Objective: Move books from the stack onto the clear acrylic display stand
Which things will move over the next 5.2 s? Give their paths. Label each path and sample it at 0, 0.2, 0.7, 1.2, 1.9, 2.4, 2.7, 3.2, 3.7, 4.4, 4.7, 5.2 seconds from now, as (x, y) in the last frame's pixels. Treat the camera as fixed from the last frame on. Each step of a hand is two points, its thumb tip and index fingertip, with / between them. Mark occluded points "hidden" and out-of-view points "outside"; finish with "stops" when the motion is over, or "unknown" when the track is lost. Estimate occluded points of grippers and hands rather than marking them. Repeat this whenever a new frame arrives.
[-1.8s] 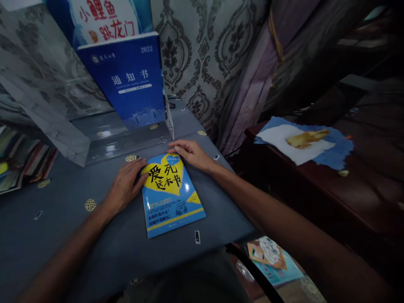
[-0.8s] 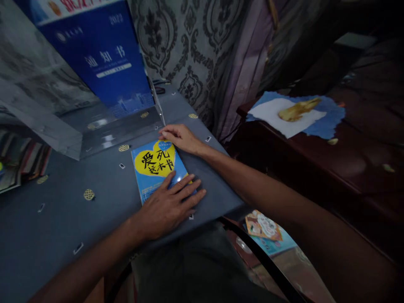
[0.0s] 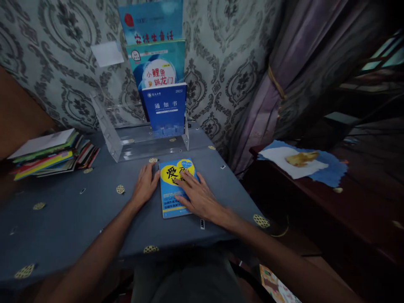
blue book with yellow heart: (179, 188) (179, 188) (179, 188) (179, 186) (182, 186) (182, 190) (182, 188) (186, 188) (184, 185) (176, 179) (175, 173) (178, 176)
left hand: (159, 171)/(158, 164) (161, 173)/(160, 165) (162, 176)/(163, 167) (163, 177)/(164, 170) (164, 176)/(166, 169) (163, 177)/(163, 168) (162, 173)/(162, 165) (167, 174)/(162, 167) (168, 169)/(166, 159) (158, 164)/(158, 158) (152, 150)/(162, 152) (158, 184)/(163, 181)
right hand: (176, 196)/(175, 180) (176, 195)/(174, 181) (178, 194)/(174, 183) (178, 194)/(174, 183) (181, 179)/(178, 169) (182, 169)/(182, 160) (182, 169)/(182, 160) (185, 169)/(186, 159) (184, 168)/(187, 157) (180, 163)/(178, 164) (183, 156)/(179, 156) (193, 174)/(185, 163)

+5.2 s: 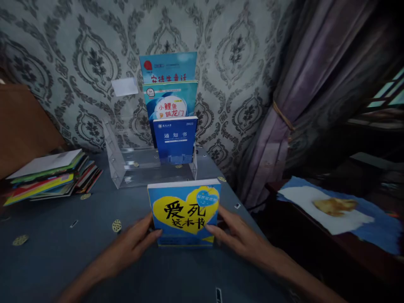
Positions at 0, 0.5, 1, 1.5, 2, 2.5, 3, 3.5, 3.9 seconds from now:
blue book with yellow heart: (185, 221) (178, 180) (175, 129) (176, 130) (177, 134) (175, 140) stops
left hand: (161, 231)/(166, 223) (158, 189)/(161, 183) (154, 139)/(153, 128) (158, 141)/(158, 138) (161, 143)/(161, 137) (162, 148)/(160, 139) (162, 147)/(159, 134) stops
right hand: (206, 224)/(194, 203) (195, 185)/(189, 171) (188, 130)/(186, 117) (189, 134)/(188, 125) (191, 138)/(191, 135) (191, 142)/(191, 139) unknown

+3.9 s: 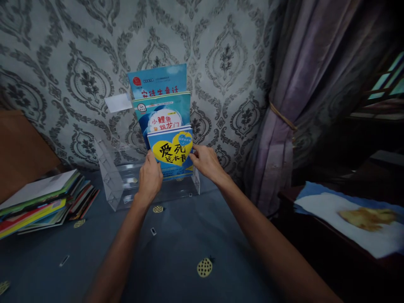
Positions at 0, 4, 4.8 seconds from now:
right hand: (191, 154)/(188, 154) (150, 197)/(147, 197) (164, 245)/(154, 246)

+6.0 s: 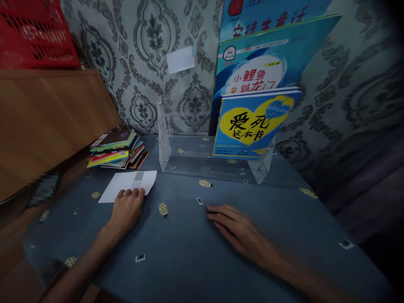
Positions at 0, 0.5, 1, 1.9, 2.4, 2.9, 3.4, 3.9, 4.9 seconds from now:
thin white booklet: (129, 186) (137, 191) (165, 209) (231, 241) (227, 237) (229, 229) (223, 226) (226, 227) (230, 227)
left hand: (139, 196)/(142, 195) (133, 186)/(129, 177) (154, 198)/(153, 187) (189, 229)/(195, 210) (178, 204)/(185, 196) (181, 202)/(192, 197) (180, 202)/(191, 199) (182, 205)/(194, 205) (192, 206)/(198, 201)
right hand: (216, 221)/(204, 218) (216, 221)/(205, 219) (215, 223)/(205, 219) (212, 238)/(204, 225) (215, 231)/(205, 221) (218, 221)/(205, 214) (190, 245)/(178, 239) (190, 241)/(181, 228) (233, 234)/(227, 213)

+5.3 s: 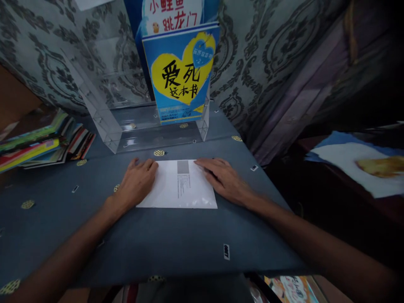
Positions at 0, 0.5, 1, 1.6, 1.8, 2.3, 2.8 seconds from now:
left hand: (151, 172)/(157, 172) (205, 206)/(215, 199) (200, 214)/(215, 208) (147, 172)/(151, 163) (148, 174)/(153, 165) (147, 174)/(153, 165) (151, 198)/(151, 162)
right hand: (205, 173)/(193, 164) (206, 170)/(194, 161) (204, 174)/(194, 163) (202, 168)/(190, 163) (182, 174)/(172, 170) (186, 171)/(180, 163) (180, 182)/(180, 163)

